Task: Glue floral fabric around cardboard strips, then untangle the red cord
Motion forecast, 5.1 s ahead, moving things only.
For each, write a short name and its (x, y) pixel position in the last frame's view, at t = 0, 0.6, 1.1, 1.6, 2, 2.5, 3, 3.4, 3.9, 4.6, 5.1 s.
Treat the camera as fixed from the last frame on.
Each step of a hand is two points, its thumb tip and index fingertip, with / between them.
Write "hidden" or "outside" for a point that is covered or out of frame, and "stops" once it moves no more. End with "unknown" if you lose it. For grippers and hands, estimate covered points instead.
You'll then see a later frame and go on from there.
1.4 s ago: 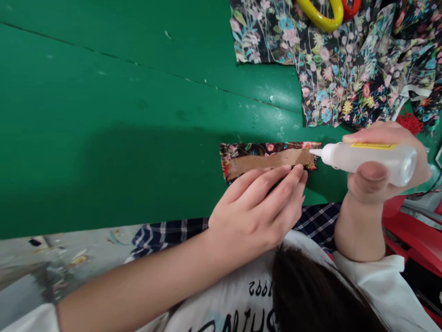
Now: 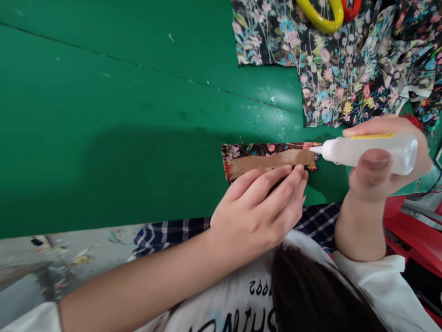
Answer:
small white glue bottle with yellow label: (369, 151) (366, 160) (367, 173) (371, 160) (372, 154) (374, 154) (374, 159) (370, 180) (430, 183) outside hidden
long cardboard strip wrapped in floral fabric: (271, 162) (271, 162) (271, 162) (271, 162) (271, 162) (271, 162) (271, 162) (271, 162) (271, 162) (288, 153) (315, 164)
left hand: (299, 193)/(307, 175) (301, 191)/(308, 180) (299, 194)/(307, 183) (301, 192)/(308, 176) (300, 191)/(310, 174) (299, 191)/(309, 175) (298, 192)/(313, 179) (297, 191)/(308, 186) (296, 188)/(315, 181) (291, 157)/(283, 147) (334, 170)/(342, 154)
right hand: (361, 159)/(344, 138) (353, 176)/(340, 152) (341, 194)/(340, 164) (359, 173)/(345, 148) (364, 167)/(347, 146) (361, 166)/(350, 139) (354, 169)/(343, 149) (338, 201)/(341, 173) outside/(392, 164) (439, 125)/(413, 94) unknown

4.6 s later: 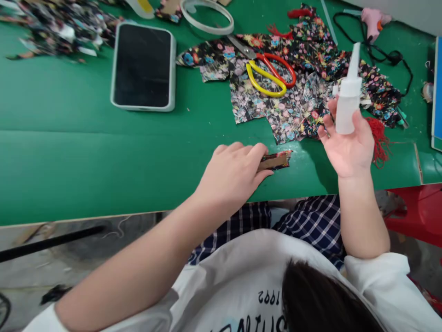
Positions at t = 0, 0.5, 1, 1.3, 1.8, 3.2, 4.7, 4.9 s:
small white glue bottle with yellow label: (348, 100) (372, 120) (296, 144) (295, 143) (388, 94) (302, 121) (310, 142) (306, 128)
long cardboard strip wrapped in floral fabric: (268, 163) (268, 160) (263, 157) (263, 156) (260, 159) (270, 177) (268, 177) (267, 175)
left hand: (270, 165)/(263, 160) (275, 160)/(289, 152) (269, 158)/(280, 160) (270, 158)/(277, 162) (270, 159)/(279, 156) (282, 176)/(295, 171) (281, 174)/(296, 169) (280, 173)/(294, 169)
right hand: (351, 118)/(333, 105) (360, 119)/(354, 116) (276, 148)/(286, 132) (267, 164)/(288, 130) (431, 101)/(391, 96) (316, 139)/(320, 115) (292, 162)/(296, 138) (302, 144)/(313, 124)

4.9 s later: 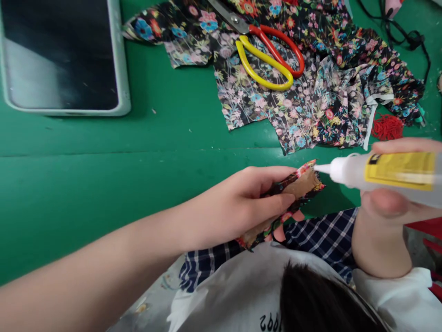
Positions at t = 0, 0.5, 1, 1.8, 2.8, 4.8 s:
small white glue bottle with yellow label: (387, 174) (401, 104) (294, 143) (289, 143) stops
long cardboard strip wrapped in floral fabric: (284, 203) (280, 185) (278, 185) (280, 194) (278, 207) hidden
left hand: (305, 205)/(315, 189) (294, 182)/(301, 168) (292, 199)/(299, 180) (290, 215)/(310, 202) (311, 218)/(298, 201) unknown
right hand: (372, 194)/(368, 149) (405, 108)/(380, 100) (284, 162)/(280, 149) (312, 170)/(317, 135) (300, 236)/(319, 165) unknown

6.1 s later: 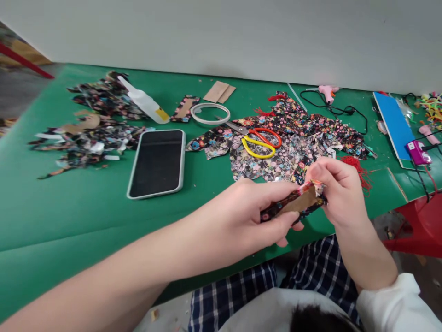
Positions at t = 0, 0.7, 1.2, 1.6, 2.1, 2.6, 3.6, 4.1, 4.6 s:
long cardboard strip wrapped in floral fabric: (291, 207) (285, 202) (284, 202) (285, 201) (286, 200) (291, 215) stops
left hand: (298, 217)/(300, 227) (295, 211)/(303, 208) (289, 212)/(293, 219) (288, 210)/(300, 209) (287, 208)/(295, 213) (289, 221)/(300, 206) (306, 247)/(306, 225) (305, 245)/(305, 226) (303, 242)/(305, 222)
right hand: (306, 166)/(302, 188) (303, 174)/(301, 184) (299, 182)/(305, 197) (306, 177)/(302, 186) (300, 180)/(299, 190) (346, 216)/(335, 216) (334, 229)/(327, 234) (333, 227)/(325, 233) (320, 217)/(308, 209)

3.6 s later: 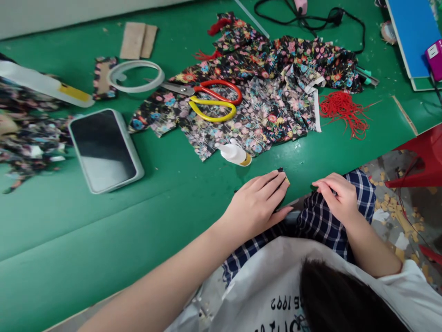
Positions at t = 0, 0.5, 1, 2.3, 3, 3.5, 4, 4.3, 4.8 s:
long cardboard strip wrapped in floral fabric: (278, 174) (278, 174) (278, 174) (278, 174) (269, 182) (265, 183) (256, 203) (193, 198) (148, 215)
left hand: (290, 205)/(289, 184) (290, 203)/(289, 185) (289, 200)/(289, 181) (299, 194)/(292, 173) (266, 196)/(266, 175) (261, 197)/(258, 183) (243, 213)/(258, 202) (181, 225)/(188, 210) (143, 238)/(150, 222)
right hand: (319, 183)/(312, 190) (318, 182)/(311, 188) (303, 174)/(289, 168) (305, 170)/(291, 162) (307, 174)/(292, 172) (307, 173)/(292, 172) (307, 172)/(294, 169) (308, 173)/(295, 170) (309, 173)/(298, 169)

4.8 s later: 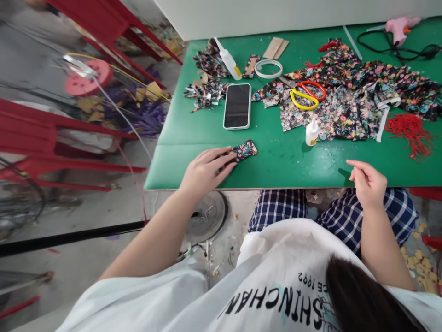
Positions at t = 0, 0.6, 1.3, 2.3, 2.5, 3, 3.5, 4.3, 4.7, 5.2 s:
long cardboard strip wrapped in floral fabric: (239, 153) (246, 150) (247, 147) (242, 152) (242, 152) (243, 153) (245, 168) (255, 143) (263, 139) (260, 138)
left hand: (234, 164)/(239, 158) (253, 157)/(259, 155) (251, 164)/(260, 154) (247, 151)/(251, 140) (245, 158)/(249, 149) (243, 159)/(249, 150) (236, 157)/(235, 127) (254, 134)/(260, 128) (261, 131)/(267, 127) (253, 125)/(266, 122)

